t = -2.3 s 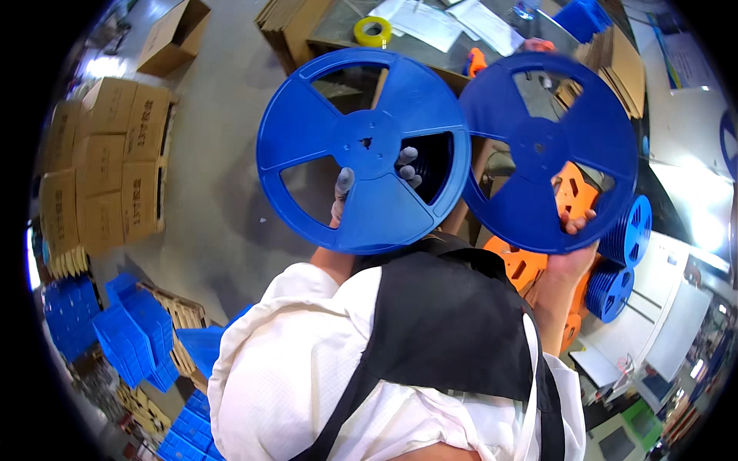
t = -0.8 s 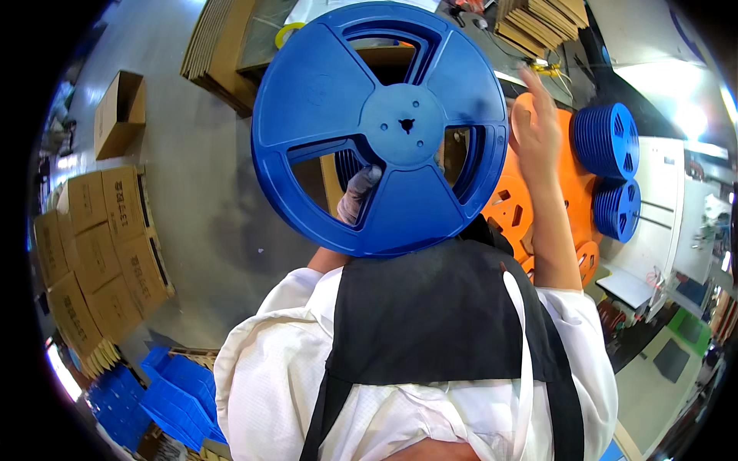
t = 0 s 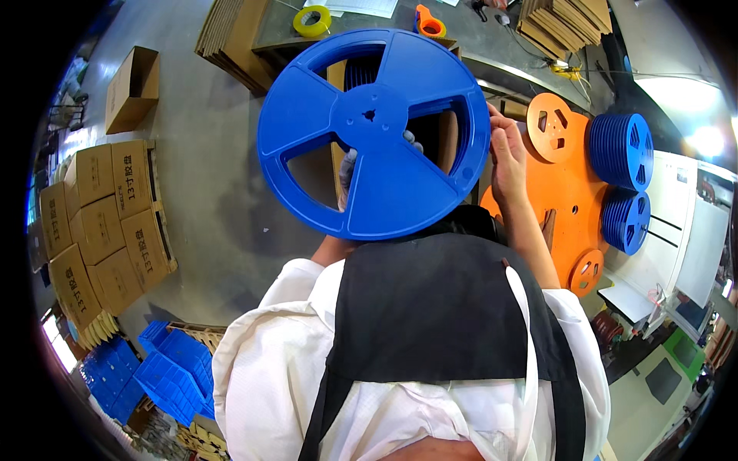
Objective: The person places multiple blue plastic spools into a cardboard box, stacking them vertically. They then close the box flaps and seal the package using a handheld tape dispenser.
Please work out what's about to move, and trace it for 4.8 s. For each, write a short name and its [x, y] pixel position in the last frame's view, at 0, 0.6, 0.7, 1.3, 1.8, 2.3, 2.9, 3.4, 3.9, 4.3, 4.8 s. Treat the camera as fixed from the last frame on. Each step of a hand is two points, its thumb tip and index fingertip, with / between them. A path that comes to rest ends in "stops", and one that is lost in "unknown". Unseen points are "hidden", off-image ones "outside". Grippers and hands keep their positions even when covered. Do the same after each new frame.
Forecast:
blue plastic spool: [374, 138] [329, 143] [329, 140] [380, 128] [340, 159] hidden hidden hidden hidden hidden [341, 97]
blue plastic spool: [371, 127] [429, 77] [450, 70] [382, 118] [365, 150] hidden hidden hidden [372, 73] [372, 73] hidden
cardboard box: [394, 127] [394, 127] [394, 127] [394, 127] [394, 127] [394, 127] [394, 127] [394, 127] [394, 127] [394, 127] [390, 91]
left hand: [374, 154]/[385, 134] [363, 129]/[359, 121] [358, 130]/[351, 123] [361, 140]/[407, 122] [376, 159]/[373, 151] unknown
right hand: [494, 126]/[484, 111] [549, 107]/[529, 98] [546, 109]/[531, 95] [494, 147]/[485, 117] [467, 141]/[459, 139] [361, 100]/[350, 85] [367, 99]/[358, 88] unknown

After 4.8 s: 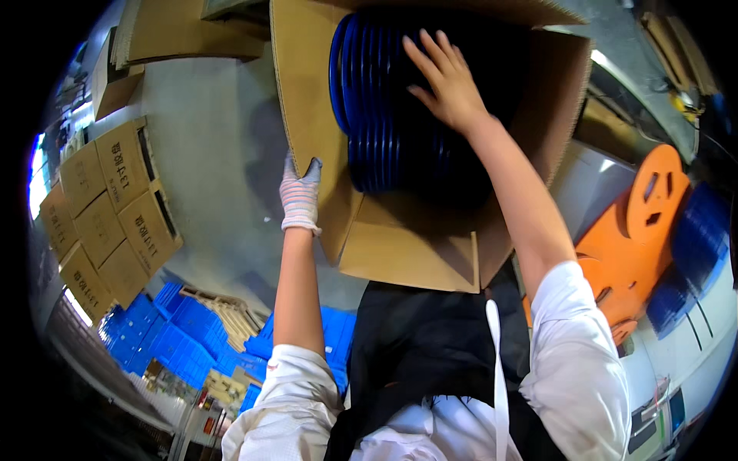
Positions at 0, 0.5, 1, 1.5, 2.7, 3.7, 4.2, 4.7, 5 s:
cardboard box: [421, 133] [433, 140] [391, 148] [393, 144] [401, 148] [398, 150] [401, 151] stops
left hand: [317, 156]/[299, 144] [339, 194]/[330, 180] [330, 222]/[316, 211] [335, 231]/[325, 222] [331, 240]/[330, 231] [340, 239]/[336, 230] stops
right hand: [424, 84]/[418, 46] [519, 204]/[523, 198] [490, 187]/[506, 168] [494, 193]/[510, 174] [443, 107]/[444, 95] [423, 106]/[418, 100] [410, 109]/[403, 104] [395, 109]/[390, 108] [384, 113]/[380, 112]

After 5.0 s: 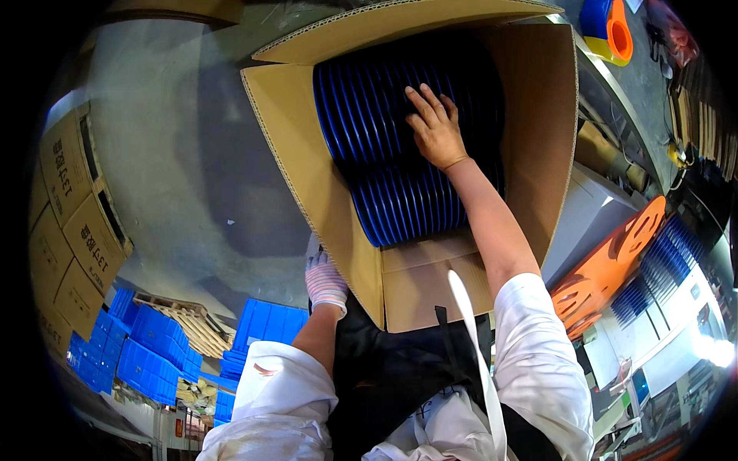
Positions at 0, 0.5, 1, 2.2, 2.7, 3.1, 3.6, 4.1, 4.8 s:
cardboard box: [413, 156] [417, 154] [420, 153] [424, 152] [410, 153] [409, 143] [426, 154] [426, 143] [427, 147]
left hand: [344, 262]/[335, 246] [344, 263]/[333, 248] [344, 263]/[333, 248] [342, 261]/[333, 247] [341, 254]/[331, 240] [303, 229]/[294, 218] [288, 58]/[273, 26] [297, 54]/[284, 27] [302, 49]/[288, 23]
right hand: [417, 125]/[412, 123] [403, 126]/[398, 122] [388, 126]/[383, 123] [352, 140]/[343, 134] [463, 275]/[470, 252] [482, 211]/[512, 225] [449, 189]/[458, 164] [438, 126]/[442, 117] [454, 117]/[458, 116]

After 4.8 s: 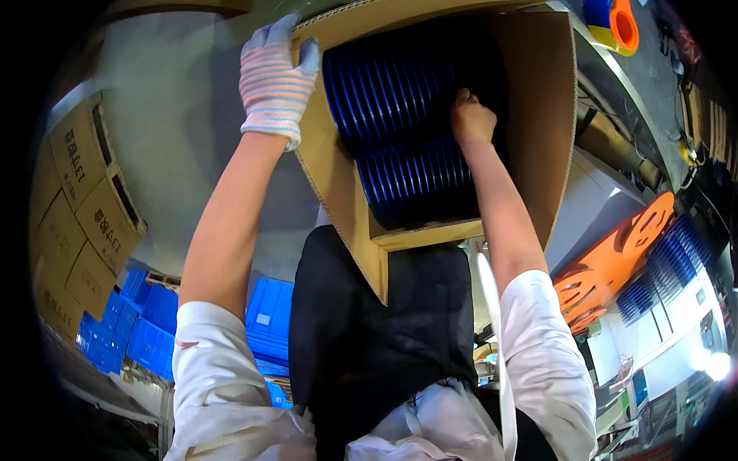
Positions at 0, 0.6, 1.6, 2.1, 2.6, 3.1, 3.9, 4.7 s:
blue plastic spool: hidden hidden [340, 104] [338, 101] [338, 98] [337, 98] [190, 235] [516, 204]
blue plastic spool: [464, 88] [528, 149] [405, 227] [389, 247] [399, 235] [383, 235] [362, 178] hidden
cardboard box: [429, 129] [427, 156] stops
left hand: [309, 39]/[295, 16] [332, 86]/[330, 53] [349, 110]/[335, 94] [345, 110]/[327, 92] [346, 115]/[332, 91] [345, 113]/[328, 96] unknown
right hand: [460, 102]/[465, 101] [563, 249]/[565, 235] [444, 279]/[440, 271] [429, 312]/[423, 305] [434, 307]/[421, 302] [411, 290]/[408, 287] [364, 241]/[382, 199] [560, 278]/[534, 258]

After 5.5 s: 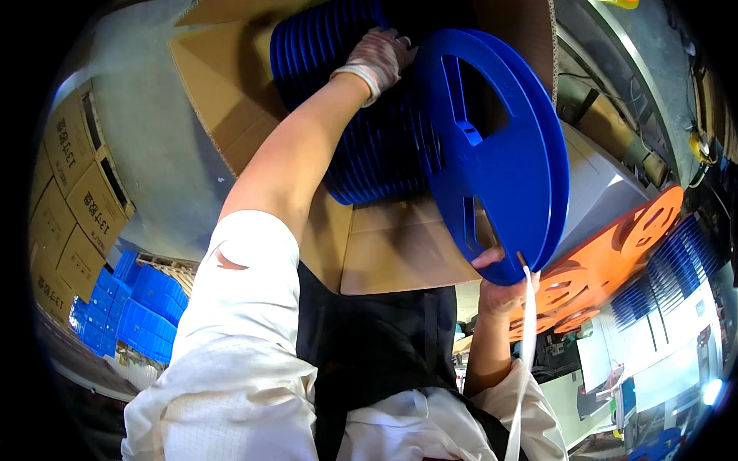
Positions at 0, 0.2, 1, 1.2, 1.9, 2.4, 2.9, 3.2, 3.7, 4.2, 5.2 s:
cardboard box: [371, 127] [371, 127] [376, 113] [378, 104] [390, 116] [422, 104] [422, 103] [416, 114] [393, 128] [376, 89] [383, 93]
blue and orange tape dispenser: outside outside outside outside outside outside outside outside outside outside [402, 48]
left hand: [405, 53]/[400, 49] [398, 52]/[403, 43] [188, 29]/[181, 1] [193, 53]/[210, 23] [294, 88]/[294, 81] outside outside outside outside outside outside
right hand: [536, 276]/[502, 248] [521, 262]/[486, 237] [425, 296]/[432, 276] [413, 222]/[423, 189] [417, 194]/[423, 164] [421, 200]/[422, 168] [563, 134]/[553, 123] [550, 136]/[543, 138] [547, 125]/[533, 127] [379, 115]/[405, 87] [463, 89]/[433, 72]

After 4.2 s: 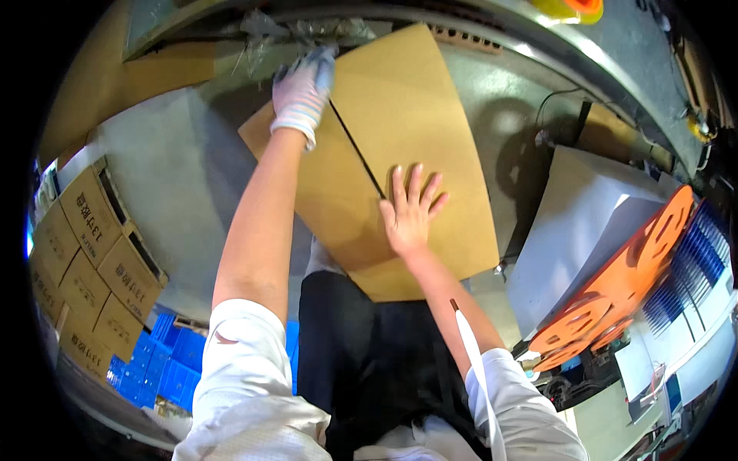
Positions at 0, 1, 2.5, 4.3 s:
blue and orange tape dispenser: [570, 9] [378, 154] [378, 174] [459, 302]
left hand: [321, 58]/[313, 50] [344, 65]/[332, 57] [323, 67]/[315, 56] [427, 281]/[444, 272]
right hand: [380, 201]/[397, 169] [435, 197]/[412, 169] [375, 203]/[395, 192] [457, 305]/[456, 301]

